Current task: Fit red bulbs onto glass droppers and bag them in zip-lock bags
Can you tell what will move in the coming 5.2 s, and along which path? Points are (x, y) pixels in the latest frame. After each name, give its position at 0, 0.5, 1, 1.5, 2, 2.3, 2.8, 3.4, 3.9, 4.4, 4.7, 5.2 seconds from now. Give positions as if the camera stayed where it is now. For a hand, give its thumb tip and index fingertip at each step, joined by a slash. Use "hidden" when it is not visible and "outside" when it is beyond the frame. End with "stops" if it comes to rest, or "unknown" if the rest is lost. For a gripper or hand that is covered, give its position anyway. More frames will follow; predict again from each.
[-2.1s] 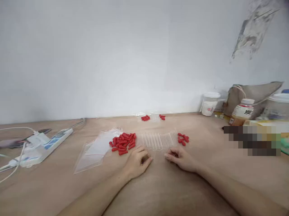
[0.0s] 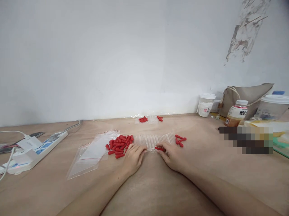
red rubber bulb: (158, 148) (159, 150) (159, 151) (161, 152) (158, 152) (164, 147) (175, 125) (184, 135) stops
clear glass dropper tube: (149, 150) (150, 151) (150, 152) (151, 153) (150, 152) (153, 150) (175, 137) (189, 142) stops
red rubber bulb: (183, 139) (183, 139) (183, 139) (183, 139) (183, 139) (183, 139) (183, 139) (183, 139) (184, 140) (178, 134) (173, 150) (175, 155)
left hand: (145, 151)/(147, 151) (146, 153)/(150, 151) (145, 154)/(152, 152) (148, 155)/(154, 153) (149, 154)/(154, 153) (148, 152)/(149, 151) (150, 156)/(152, 152) (147, 154)/(150, 148) (146, 153)/(148, 148) (146, 137)/(142, 139) (145, 137)/(142, 137) (149, 142)/(147, 142)
right hand: (160, 149)/(157, 148) (160, 152)/(156, 153) (159, 153)/(155, 154) (158, 154)/(157, 155) (156, 153)/(155, 154) (160, 150)/(160, 143) (173, 129)/(173, 124) (184, 133)/(184, 137) (183, 141)/(184, 139) (179, 135)/(179, 136) (174, 150)/(169, 146) (171, 154)/(170, 154)

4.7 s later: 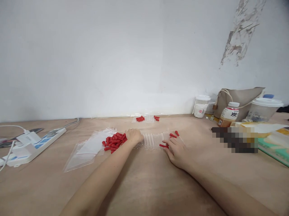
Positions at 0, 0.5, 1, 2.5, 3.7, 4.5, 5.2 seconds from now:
red rubber bulb: (163, 146) (164, 150) (159, 150) (160, 154) (178, 129) (172, 134) (173, 133)
clear glass dropper tube: hidden (142, 143) (149, 151) (151, 154) (179, 139) hidden hidden
red rubber bulb: (173, 136) (173, 136) (173, 136) (173, 136) (173, 136) (173, 136) (171, 130)
left hand: (141, 135)/(138, 135) (143, 139)/(142, 140) (146, 154)/(149, 153) (149, 157)/(152, 156) (145, 153)/(147, 149) (145, 154)/(147, 152) (133, 138)/(131, 139)
right hand: (166, 147)/(162, 143) (163, 151)/(163, 151) (160, 153)/(155, 152) (158, 157)/(157, 158) (175, 130)/(175, 125) (175, 135)/(174, 135) (174, 132)/(173, 130)

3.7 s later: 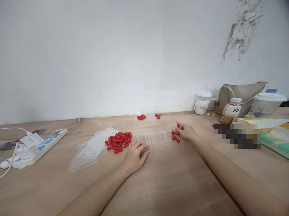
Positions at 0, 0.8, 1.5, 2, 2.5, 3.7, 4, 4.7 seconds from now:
red rubber bulb: (180, 127) (174, 132) (175, 131) stops
red rubber bulb: (174, 133) (174, 133) (173, 127) (191, 128) (167, 145) (159, 152) (159, 154) (163, 148)
clear glass dropper tube: hidden hidden hidden hidden (145, 146) (150, 153) (150, 154) (154, 151)
left hand: (148, 151)/(150, 147) (148, 152)/(150, 151) (135, 136)/(133, 138) (139, 134)/(136, 134) (144, 149)/(146, 147) (148, 154)/(152, 152) (149, 156)/(153, 155) (153, 156)/(157, 150)
right hand: (177, 128)/(176, 122) (177, 132)/(176, 133) (176, 130)/(175, 127) (186, 130)/(189, 126) (165, 145)/(163, 140) (158, 154)/(156, 155) (157, 156)/(156, 156) (157, 149)/(157, 146)

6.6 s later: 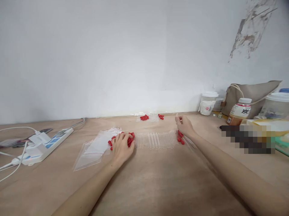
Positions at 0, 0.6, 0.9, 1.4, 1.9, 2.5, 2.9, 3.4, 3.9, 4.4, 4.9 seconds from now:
red rubber bulb: hidden hidden (146, 148) (150, 151) (151, 151) (152, 155) (154, 156) (155, 158) (162, 136) (187, 132) (186, 132)
clear glass dropper tube: (178, 119) (163, 149) (163, 150) (161, 151) (161, 152) (162, 156) (163, 156) (163, 158) (170, 142) (191, 139) hidden
left hand: (133, 141)/(133, 139) (135, 134)/(132, 137) (143, 149)/(142, 149) (152, 153)/(151, 153) (152, 153)/(153, 152) (154, 155)/(157, 157) (157, 156)/(157, 158) (157, 158)/(159, 160) (152, 153)/(151, 140) (152, 155)/(155, 150) (152, 155)/(155, 151)
right hand: (176, 118)/(176, 120) (167, 152)/(164, 153) (166, 152)/(164, 152) (167, 153)/(162, 152) (166, 154)/(161, 154) (165, 156)/(162, 159) (165, 156)/(162, 159) (163, 156)/(162, 161) (173, 143)/(173, 146) (190, 138)/(191, 139) (188, 135)/(191, 139)

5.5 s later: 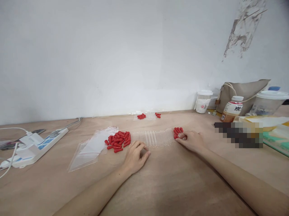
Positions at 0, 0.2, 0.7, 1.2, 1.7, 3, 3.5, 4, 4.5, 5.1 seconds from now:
red rubber bulb: (180, 138) (182, 135) (165, 152) (165, 152) (167, 143) (164, 154) (162, 154) (164, 141) (186, 122) (182, 128)
clear glass dropper tube: hidden hidden hidden hidden (153, 147) (156, 154) (153, 154) (155, 145) (188, 135) (187, 138)
left hand: (149, 152)/(148, 151) (144, 143)/(143, 145) (147, 134)/(142, 135) (148, 132)/(144, 134) (148, 149)/(151, 149) (152, 154)/(155, 155) (153, 155)/(156, 157) (153, 154)/(155, 144) (151, 151)/(151, 142) (151, 152)/(152, 144)
right hand: (178, 138)/(180, 139) (180, 135)/(181, 138) (167, 154)/(166, 151) (165, 153)/(166, 154) (167, 145)/(164, 146) (163, 156)/(159, 156) (159, 157)/(157, 157) (160, 144)/(159, 142) (184, 123)/(183, 121) (179, 127)/(182, 129)

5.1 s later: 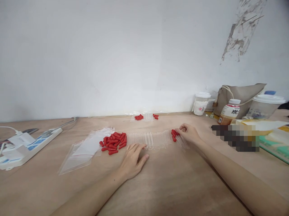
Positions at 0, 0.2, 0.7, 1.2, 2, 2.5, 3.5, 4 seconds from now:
red rubber bulb: (174, 139) (175, 139) (176, 138) (158, 157) (159, 155) (158, 155) (160, 158) (160, 159)
clear glass dropper tube: hidden hidden hidden hidden (145, 145) (148, 154) (149, 157) (150, 159)
left hand: (147, 155)/(148, 147) (144, 153)/(143, 150) (143, 150)/(142, 150) (146, 137)/(142, 137) (143, 146)/(144, 148) (144, 155)/(148, 155) (145, 158)/(151, 156) (146, 159)/(152, 159)
right hand: (177, 129)/(180, 131) (173, 138)/(180, 139) (174, 139)/(178, 140) (163, 157)/(165, 158) (160, 155)/(160, 156) (159, 157)/(154, 157) (159, 159)/(155, 160) (158, 161)/(156, 162)

